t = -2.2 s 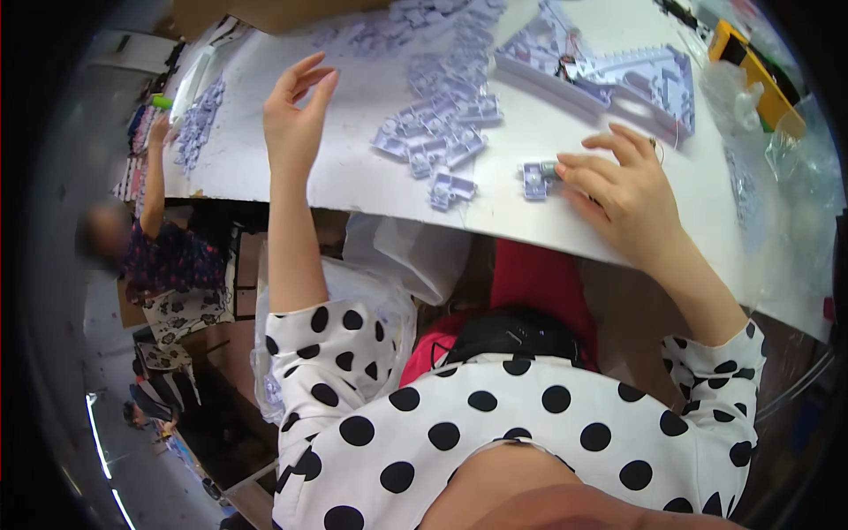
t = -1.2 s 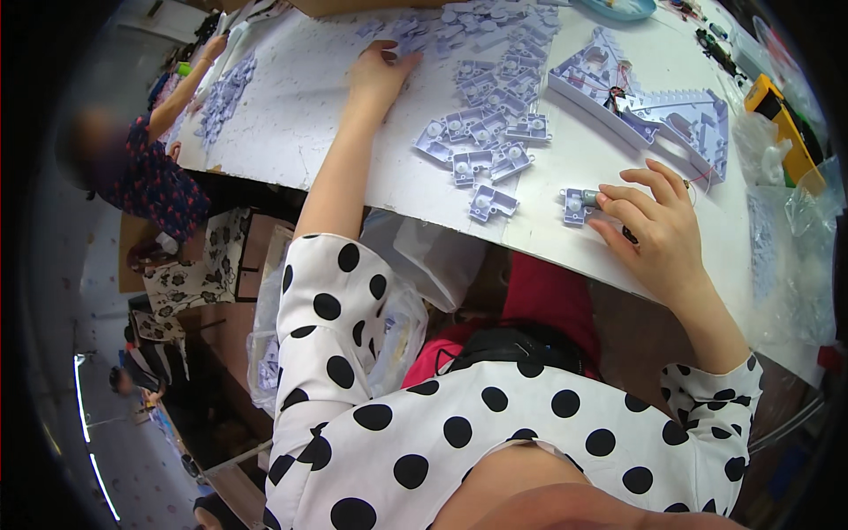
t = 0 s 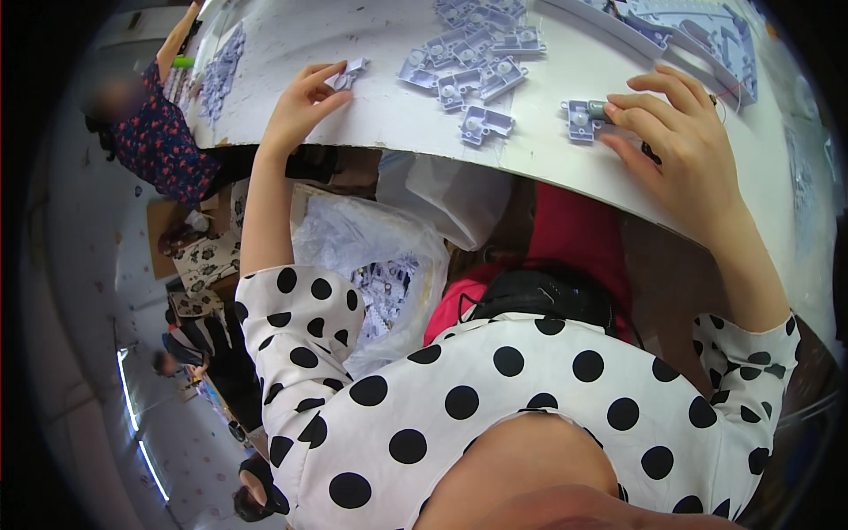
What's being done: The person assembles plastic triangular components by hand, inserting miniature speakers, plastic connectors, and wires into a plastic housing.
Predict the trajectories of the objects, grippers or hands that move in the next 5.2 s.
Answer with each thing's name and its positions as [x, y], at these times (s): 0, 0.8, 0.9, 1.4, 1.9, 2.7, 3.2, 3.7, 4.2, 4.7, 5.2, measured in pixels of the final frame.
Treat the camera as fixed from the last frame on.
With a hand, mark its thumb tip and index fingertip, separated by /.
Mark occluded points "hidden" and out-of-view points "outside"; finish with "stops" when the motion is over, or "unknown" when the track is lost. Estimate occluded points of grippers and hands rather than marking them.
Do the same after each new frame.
triangular lavender plastic housing: [709, 40] [709, 40] [709, 40] [709, 40] [709, 40] [709, 40] [709, 40] [709, 40] [699, 25] [719, 37] [685, 3]
triangular lavender plastic housing: [603, 16] [603, 16] [603, 16] [603, 16] [603, 16] [603, 16] [603, 16] [603, 16] [603, 16] [603, 16] outside
small lavender gearbox case: [579, 121] [563, 110] [564, 110] [556, 107] [564, 113] [566, 107] [556, 100] [724, 26] [723, 17] [722, 11] hidden
small lavender gearbox cover: [348, 74] [536, 91] [537, 91] [539, 92] [561, 105] [564, 100] [553, 94] [724, 24] [723, 15] [722, 8] hidden
small silver motor with blue cap: [598, 111] [587, 96] [583, 94] hidden hidden hidden hidden hidden hidden hidden hidden
left hand: [349, 91]/[348, 66] [524, 129]/[527, 73] [524, 132]/[531, 74] [506, 129]/[514, 69] [546, 138]/[548, 90] [568, 141]/[573, 115] [546, 124]/[556, 102] [559, 57]/[581, 4] [693, 93]/[697, 71] [694, 29]/[705, 27] [563, 15]/outside
right hand: [615, 135]/[622, 113] [618, 111]/[618, 105] [615, 111]/[613, 104] [597, 104]/[595, 98] [602, 127]/[608, 112] [608, 125]/[589, 104] [573, 100]/[570, 88] [730, 36]/[739, 40] [729, 49]/[733, 35] [771, 102]/[775, 81] [690, 24]/[687, 17]

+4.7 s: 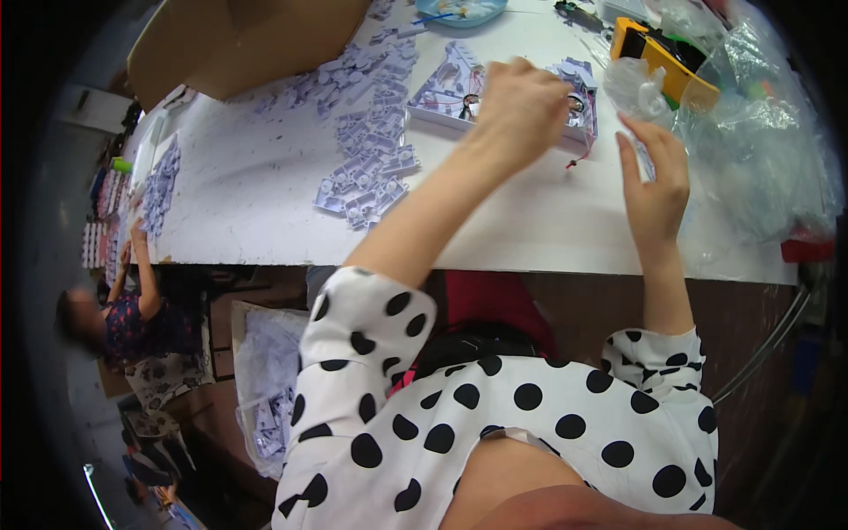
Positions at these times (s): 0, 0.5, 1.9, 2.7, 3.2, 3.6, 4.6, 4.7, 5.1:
triangular lavender plastic housing: [570, 103] [542, 79] [555, 79] stops
triangular lavender plastic housing: [447, 93] [465, 85] [545, 196] [530, 186] [536, 179] [534, 174] [535, 173] [530, 175] [516, 197]
small silver motor with blue cap: hidden hidden hidden hidden hidden [474, 172] [473, 134] [475, 130] [463, 182]
round black miniature speaker with wires: [470, 103] [478, 94] [541, 161] [508, 174] [510, 182] [510, 177] [496, 178] [496, 178] [489, 189]
left hand: [552, 101]/[562, 94] [447, 122]/[455, 105] [516, 245]/[528, 220] [489, 151]/[498, 147] [477, 178]/[494, 168] [482, 176]/[499, 152] [480, 151]/[468, 129] [479, 145]/[471, 126] [450, 173]/[453, 176]
right hand: [624, 136]/[624, 116] [553, 92]/[551, 86] [590, 189]/[592, 161] [541, 211]/[544, 184] [543, 212]/[545, 189] [548, 199]/[548, 184] [497, 192]/[509, 161] [503, 170]/[519, 145] [475, 194]/[465, 167]

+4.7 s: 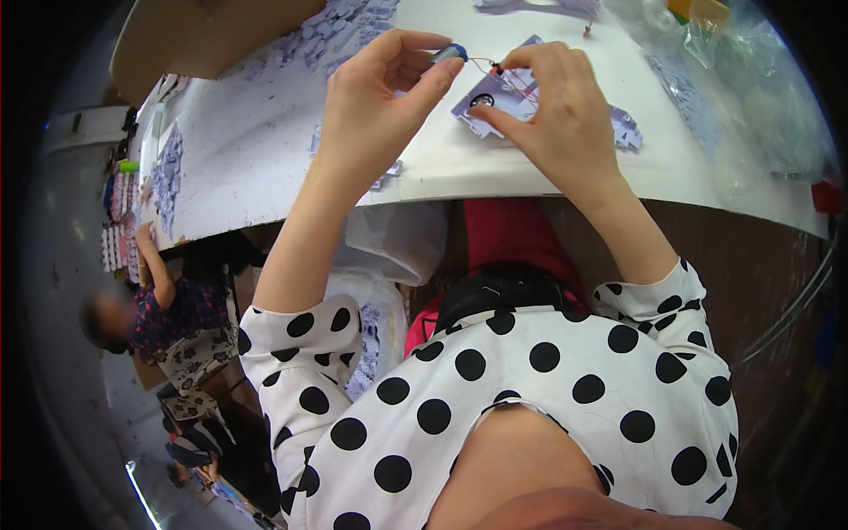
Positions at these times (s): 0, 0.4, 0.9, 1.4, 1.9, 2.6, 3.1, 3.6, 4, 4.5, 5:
triangular lavender plastic housing: [519, 95] [508, 120] stops
small lavender gearbox case: [390, 172] [390, 172] [390, 172] [390, 172] [380, 170] [409, 146] [408, 145] [448, 112] [455, 109] stops
small lavender gearbox cover: hidden hidden hidden hidden hidden hidden hidden hidden hidden [361, 49] [429, 72]
small silver motor with blue cap: [450, 54] [442, 111] [423, 93] [443, 40] [401, 120] [407, 119] [414, 131] [459, 100] [461, 99] stops
round black miniature speaker with wires: [482, 102] [490, 104] [501, 107] stops
left hand: [456, 69]/[447, 52] [430, 102]/[437, 106] [415, 80]/[423, 86] [401, 157]/[390, 139] [385, 194]/[367, 176] [430, 162]/[397, 139] [431, 161]/[400, 135] [467, 135]/[450, 107] [303, 51]/[299, 48] [363, 69]/[344, 57] [427, 102]/[424, 75]
right hand: [489, 94]/[503, 66] [461, 121]/[445, 93] [451, 94]/[424, 74] [462, 31]/[447, 13] [424, 117]/[420, 103] [438, 115]/[420, 103] [447, 119]/[434, 112] [481, 103]/[481, 95] [480, 110]/[490, 103] [450, 83]/[459, 79] [422, 53]/[411, 42]

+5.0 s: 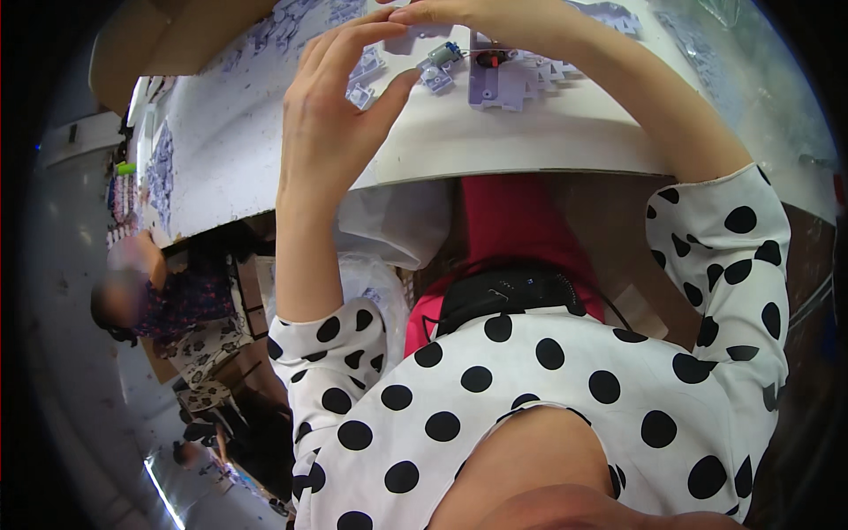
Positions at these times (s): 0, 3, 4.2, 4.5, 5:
triangular lavender plastic housing: [527, 69] [527, 69] [527, 69] [555, 41] [571, 32]
small lavender gearbox case: [439, 74] [446, 79] [440, 64] [439, 68] [497, 25]
small lavender gearbox cover: [404, 36] [439, 74] [440, 60] [441, 64] [493, 21]
round black miniature speaker with wires: [492, 57] [492, 57] [492, 57] [492, 57] [519, 64]
left hand: [403, 70]/[394, 38] [436, 104]/[430, 73] [450, 91]/[433, 74] [446, 100]/[432, 79] [508, 65]/[485, 35]
right hand: [394, 16]/[385, 8] [507, 54]/[495, 62] [462, 34]/[453, 34] [612, 35]/[604, 16] [535, 79]/[538, 65]

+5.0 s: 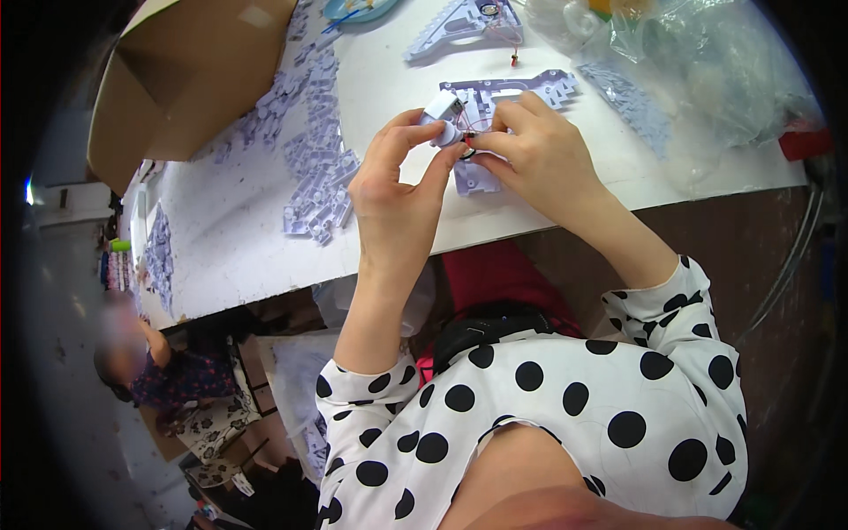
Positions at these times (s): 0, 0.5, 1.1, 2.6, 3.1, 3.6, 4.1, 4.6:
triangular lavender plastic housing: [472, 26] [472, 26] [472, 26] [472, 26] [472, 26] [476, 22] [466, 43] [465, 70]
triangular lavender plastic housing: [501, 117] [501, 117] [496, 120] [474, 132] [472, 132] [498, 133] [538, 126] [570, 153]
small lavender gearbox case: hidden hidden hidden hidden outside outside [468, 10] [475, 34]
small lavender gearbox cover: hidden hidden hidden hidden outside outside [468, 9] [475, 32]
small lavender gearbox case: [444, 122] [450, 119] [511, 134] [460, 141] [445, 148] [475, 156] [515, 145] [551, 179]
small lavender gearbox cover: [441, 117] [447, 116] [511, 131] [460, 138] [445, 145] [475, 153] [515, 142] [550, 176]
round black miniature speaker with wires: [468, 147] [490, 123] [515, 75] [475, 112] [468, 116] [500, 126] [541, 120] [575, 147]
left hand: [458, 152]/[436, 130] [462, 147]/[440, 128] [523, 162]/[506, 141] [470, 169]/[449, 149] [450, 169]/[416, 123] [455, 60]/[428, 17] [436, 88]/[416, 37] [428, 113]/[413, 56]
right hand: [482, 156]/[483, 144] [507, 124]/[505, 116] [530, 70]/[518, 67] [493, 115]/[489, 98] [512, 158]/[482, 91] [536, 168]/[510, 81] [578, 170]/[559, 67] [608, 204]/[597, 89]

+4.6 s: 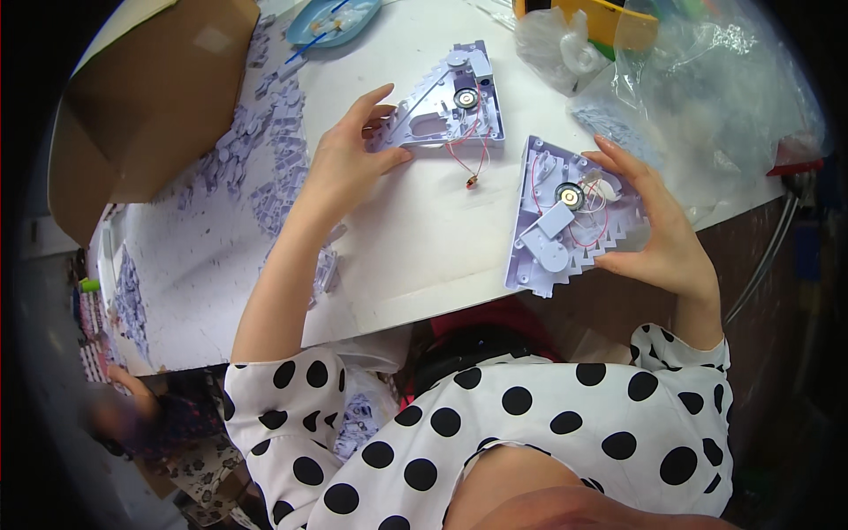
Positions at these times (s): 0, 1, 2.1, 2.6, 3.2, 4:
triangular lavender plastic housing: [448, 106] [461, 151] [461, 151] [445, 150] [442, 129] [428, 23]
triangular lavender plastic housing: [570, 212] [571, 243] [463, 128] [461, 123] [498, 108] outside
small lavender gearbox case: [464, 66] [517, 130] hidden hidden hidden hidden
small lavender gearbox cover: [464, 65] [517, 130] hidden hidden hidden hidden
small lavender gearbox case: [549, 238] [547, 274] [430, 134] [423, 117] [475, 101] hidden
small lavender gearbox cover: [549, 236] [547, 272] [430, 131] [423, 114] [475, 97] hidden
round black miniature speaker with wires: [570, 196] [568, 233] [462, 109] [455, 99] [480, 78] hidden
left hand: [407, 155]/[389, 87] [416, 229]/[403, 223] [427, 172]/[399, 132] [391, 70]/[366, 85] [402, 112]/[402, 133] [376, 229]/[315, 188]
right hand: [602, 254]/[599, 140] [605, 285]/[598, 174] [482, 187]/[437, 116] [550, 208]/[538, 176] [485, 95]/[470, 105] outside

